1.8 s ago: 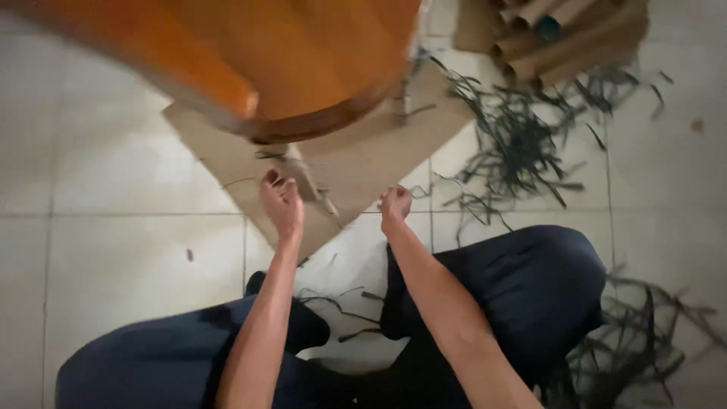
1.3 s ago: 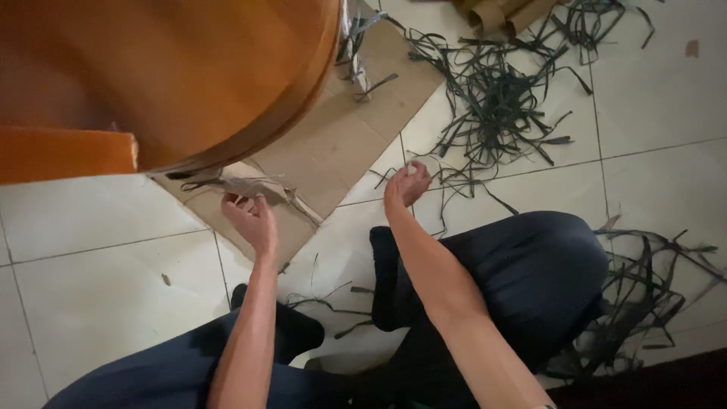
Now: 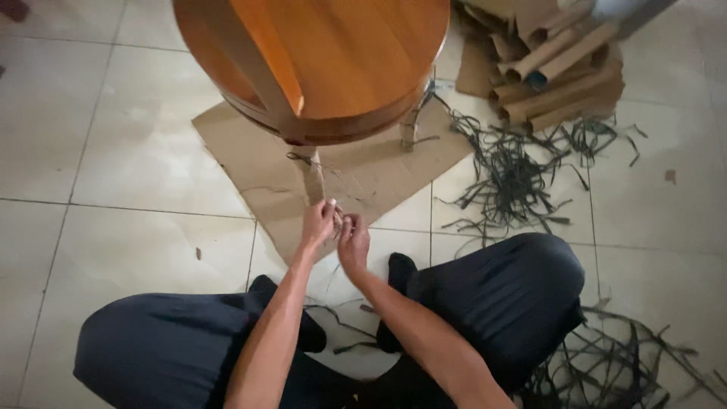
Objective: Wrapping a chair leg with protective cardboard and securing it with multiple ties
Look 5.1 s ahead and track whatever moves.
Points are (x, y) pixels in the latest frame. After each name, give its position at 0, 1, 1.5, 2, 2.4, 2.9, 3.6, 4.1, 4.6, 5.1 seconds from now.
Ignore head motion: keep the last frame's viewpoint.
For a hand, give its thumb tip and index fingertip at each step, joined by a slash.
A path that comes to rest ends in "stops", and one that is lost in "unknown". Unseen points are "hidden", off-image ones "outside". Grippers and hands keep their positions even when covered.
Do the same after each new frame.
dark raffia tie: (340, 220) (357, 174) (335, 168) (315, 157) (317, 162) (316, 164) (313, 173) (313, 178) stops
left hand: (334, 201)/(339, 213) (304, 201)/(304, 204) (301, 149)/(305, 144) (272, 159)/(280, 164) (296, 164)/(289, 165) (295, 169)/(298, 173) (306, 173)/(316, 178) (318, 179)/(317, 188) stops
right hand: (345, 220)/(342, 220) (358, 169)/(355, 168) (341, 156)/(341, 138) (337, 163)/(335, 165) (331, 180)/(326, 177) (325, 186)/(322, 184) (314, 186)/(313, 188) (315, 198)/(310, 193) (318, 195)/(317, 190) (328, 186)/(326, 178)

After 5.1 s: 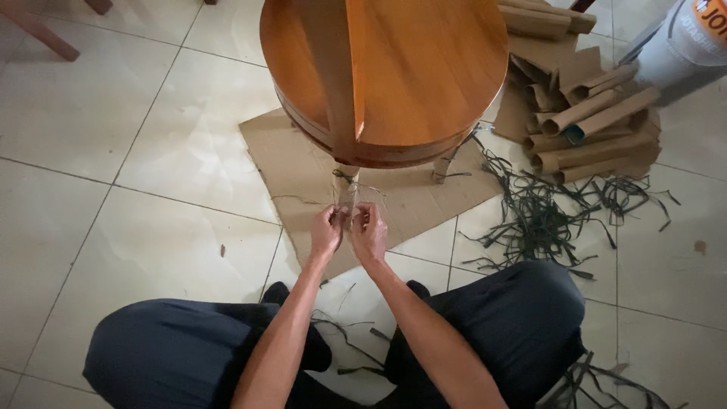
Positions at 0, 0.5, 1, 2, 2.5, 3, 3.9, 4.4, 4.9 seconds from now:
dark raffia tie: (346, 207) (346, 206) (334, 197) (335, 198) (335, 195) (337, 191) (339, 197) stops
left hand: (345, 210)/(347, 217) (343, 207)/(346, 218) (336, 221)/(338, 218) (333, 200)/(336, 202) (324, 201)/(328, 201) (333, 194)/(338, 195) (338, 202)/(339, 195) (321, 196)/(330, 198) (338, 199)/(338, 196)
right hand: (359, 216)/(357, 208) (354, 207)/(350, 202) (335, 195)/(337, 192) (348, 197)/(342, 189) (342, 195)/(340, 195) stops

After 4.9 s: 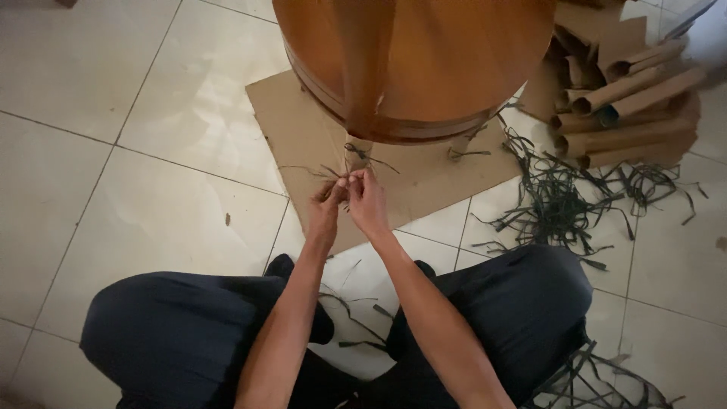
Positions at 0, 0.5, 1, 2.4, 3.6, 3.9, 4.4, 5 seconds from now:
dark raffia tie: (342, 178) (344, 180) (350, 169) (357, 174) (362, 172) (361, 169) stops
left hand: (347, 180)/(346, 176) (322, 166)/(328, 167) (311, 149)/(311, 153) (347, 175)/(348, 172) (352, 173)/(350, 175) (350, 172)/(349, 174) (345, 174)/(342, 174) (337, 167)/(336, 165)
right hand: (355, 179)/(351, 178) (351, 187)/(348, 193) (373, 179)/(373, 180) (356, 181)/(354, 184) (359, 176)/(358, 184) (358, 176)/(354, 183) (356, 172)/(358, 182) (374, 174)/(368, 172)

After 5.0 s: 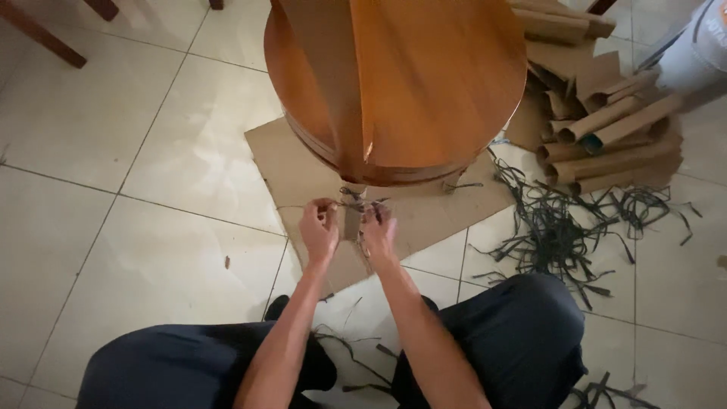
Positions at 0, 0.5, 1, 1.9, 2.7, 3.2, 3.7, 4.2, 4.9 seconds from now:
dark raffia tie: hidden hidden hidden hidden hidden (563, 231) (559, 219) (406, 197) (371, 218)
left hand: (335, 205)/(334, 204) (310, 190)/(300, 182) (174, 188)/(181, 194) (189, 217)/(193, 211) (177, 223)/(183, 214) (189, 219)/(199, 210) (223, 220)/(224, 212) (308, 202)/(312, 188) (336, 203)/(339, 209)
right hand: (371, 210)/(365, 208) (388, 229)/(379, 229) (529, 216)/(511, 212) (489, 236)/(485, 229) (560, 239)/(559, 246) (563, 237)/(561, 232) (565, 217)/(560, 215) (401, 193)/(402, 195) (367, 213)/(363, 192)

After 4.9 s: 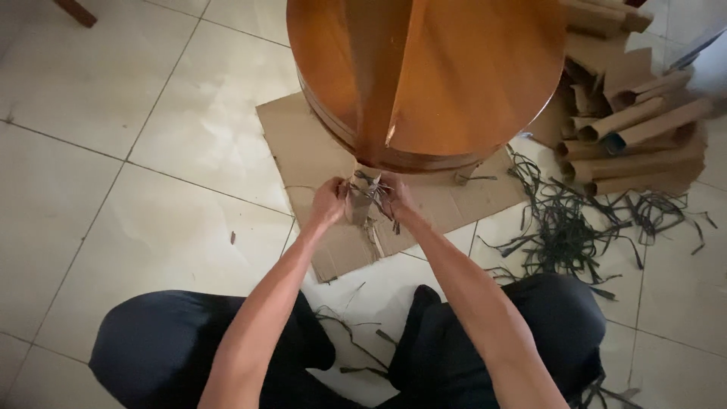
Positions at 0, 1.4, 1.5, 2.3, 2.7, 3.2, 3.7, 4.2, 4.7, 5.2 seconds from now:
dark raffia tie: (379, 202) (344, 204) (343, 202) (342, 200) (343, 199) (340, 201) (338, 199) (343, 204) (337, 205) (343, 204)
left hand: (346, 184)/(349, 191) (334, 209)/(337, 213) (333, 209)/(335, 207) (346, 219)/(346, 210) (343, 206)/(348, 208) (343, 207)/(345, 219) (340, 221)/(345, 218) (345, 228)/(345, 221) (345, 225)/(346, 207) (333, 206)/(337, 197)
right hand: (375, 196)/(373, 175) (351, 209)/(354, 198) (349, 204)/(349, 202) (336, 204)/(341, 209) (341, 201)/(345, 197) (352, 204)/(347, 192) (353, 204)/(345, 198) (349, 202)/(344, 198) (348, 209)/(339, 202) (347, 209)/(343, 207)

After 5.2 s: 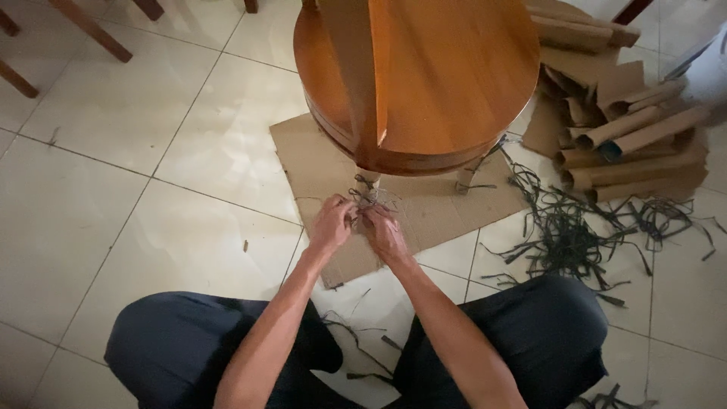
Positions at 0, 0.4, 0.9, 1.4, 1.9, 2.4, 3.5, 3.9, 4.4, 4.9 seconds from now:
left hand: (348, 216)/(352, 208) (356, 215)/(357, 204) (364, 209)/(359, 216) (345, 199)/(351, 204) (343, 204)/(342, 206) (359, 216)/(352, 219) (355, 221)/(360, 224) (346, 217)/(349, 226) (358, 221)/(359, 221) (351, 205)/(353, 204)
right hand: (362, 218)/(358, 216) (365, 219)/(361, 214) (363, 219)/(358, 215) (375, 208)/(379, 211) (384, 212)/(380, 211) (378, 219)/(372, 225) (367, 219)/(363, 213) (367, 225)/(364, 210) (360, 216)/(354, 208) (363, 216)/(356, 209)

